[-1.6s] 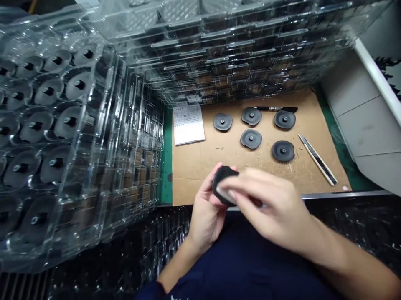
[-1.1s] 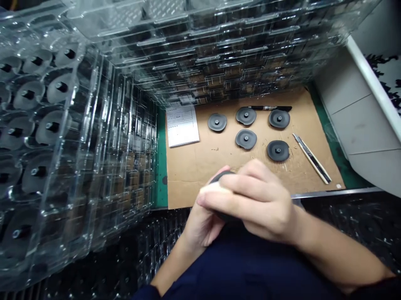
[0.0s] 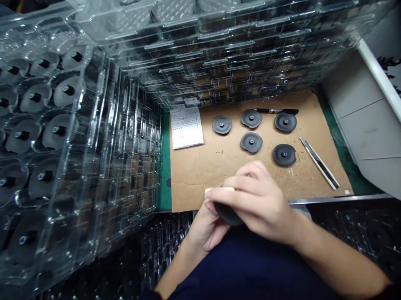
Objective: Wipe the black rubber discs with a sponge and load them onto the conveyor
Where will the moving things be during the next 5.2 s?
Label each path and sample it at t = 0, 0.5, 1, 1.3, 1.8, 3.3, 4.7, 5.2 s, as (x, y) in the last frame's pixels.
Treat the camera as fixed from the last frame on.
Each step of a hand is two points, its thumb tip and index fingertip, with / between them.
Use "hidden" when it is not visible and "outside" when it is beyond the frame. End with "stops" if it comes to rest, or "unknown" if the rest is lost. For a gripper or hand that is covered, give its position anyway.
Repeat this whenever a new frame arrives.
black rubber disc: (223, 200) (218, 198) (217, 193) (217, 195) (224, 201) (209, 194) hidden (218, 204)
cream wedge sponge: (213, 193) (208, 187) (247, 182) (209, 204) (237, 187) (249, 200) (212, 207) (231, 177)
right hand: (236, 194)/(219, 191) (225, 188)/(209, 185) (248, 180)/(241, 175) (224, 214)/(204, 206) (249, 200)/(230, 191) (251, 195)/(242, 191) (230, 203)/(210, 205) (239, 181)/(229, 167)

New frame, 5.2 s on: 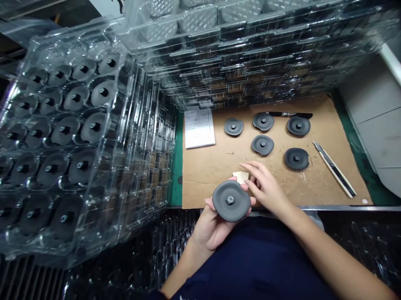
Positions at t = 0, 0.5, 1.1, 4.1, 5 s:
black rubber disc: (231, 201) (235, 207) (249, 228) hidden hidden
left hand: (210, 195)/(233, 182) (225, 208)/(224, 177) (257, 241)/(247, 211) (257, 204)/(263, 190) (244, 210)/(252, 195)
right hand: (249, 181)/(240, 167) (261, 201)/(250, 192) (271, 232)/(262, 227) unknown

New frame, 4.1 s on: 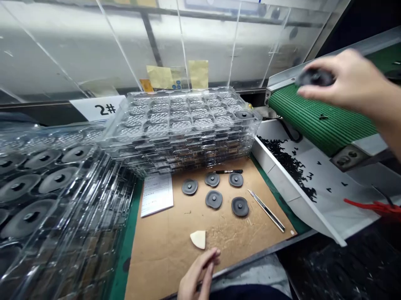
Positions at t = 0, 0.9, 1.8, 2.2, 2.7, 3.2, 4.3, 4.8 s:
black rubber disc: (316, 78) (203, 255) (168, 241) (169, 239) (169, 240) (177, 244) (184, 274) hidden
cream wedge sponge: (199, 239) (199, 239) (175, 239) (178, 237) (174, 252) (173, 233) (182, 292) (188, 246)
left hand: (212, 270)/(214, 250) (203, 284)/(202, 258) (164, 247)/(163, 234) (165, 247)/(163, 234) (166, 246)/(164, 234) (171, 251)/(174, 231) (181, 299)/(185, 246) unknown
right hand: (342, 84)/(326, 108) (204, 253)/(195, 255) (180, 233)/(176, 234) (180, 237)/(176, 238) (179, 239)/(173, 241) (182, 231)/(174, 226) (194, 285)/(177, 278) (186, 260)/(172, 259)

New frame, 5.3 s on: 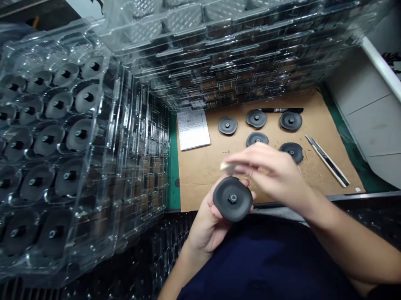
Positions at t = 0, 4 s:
cream wedge sponge: (228, 167) (207, 180)
right hand: (242, 174)/(227, 172) (228, 188)/(210, 182)

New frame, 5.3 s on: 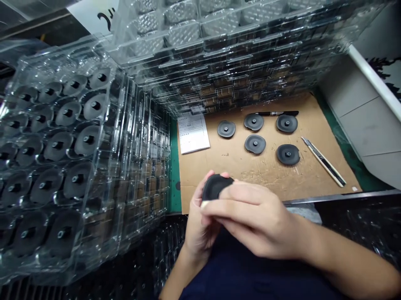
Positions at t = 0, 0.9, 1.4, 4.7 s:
cream wedge sponge: (207, 205) (257, 194) (235, 191) (211, 202)
right hand: (226, 212)/(208, 206) (254, 191)/(247, 185) (254, 204)/(240, 193) (230, 201)/(214, 201)

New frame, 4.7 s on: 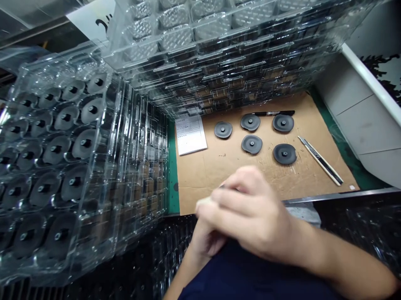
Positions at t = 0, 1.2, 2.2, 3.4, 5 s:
black rubber disc: hidden (217, 200) (232, 204) (251, 241) (17, 47)
cream wedge sponge: (204, 204) (218, 213) (232, 181) stops
left hand: (209, 197)/(217, 186) (219, 209)/(214, 179) (239, 221)/(203, 185) (270, 276)/(225, 181) (4, 43)/(17, 54)
right hand: (222, 203)/(206, 203) (230, 215)/(212, 211) (251, 192)/(241, 190) (271, 255)/(274, 247) unknown

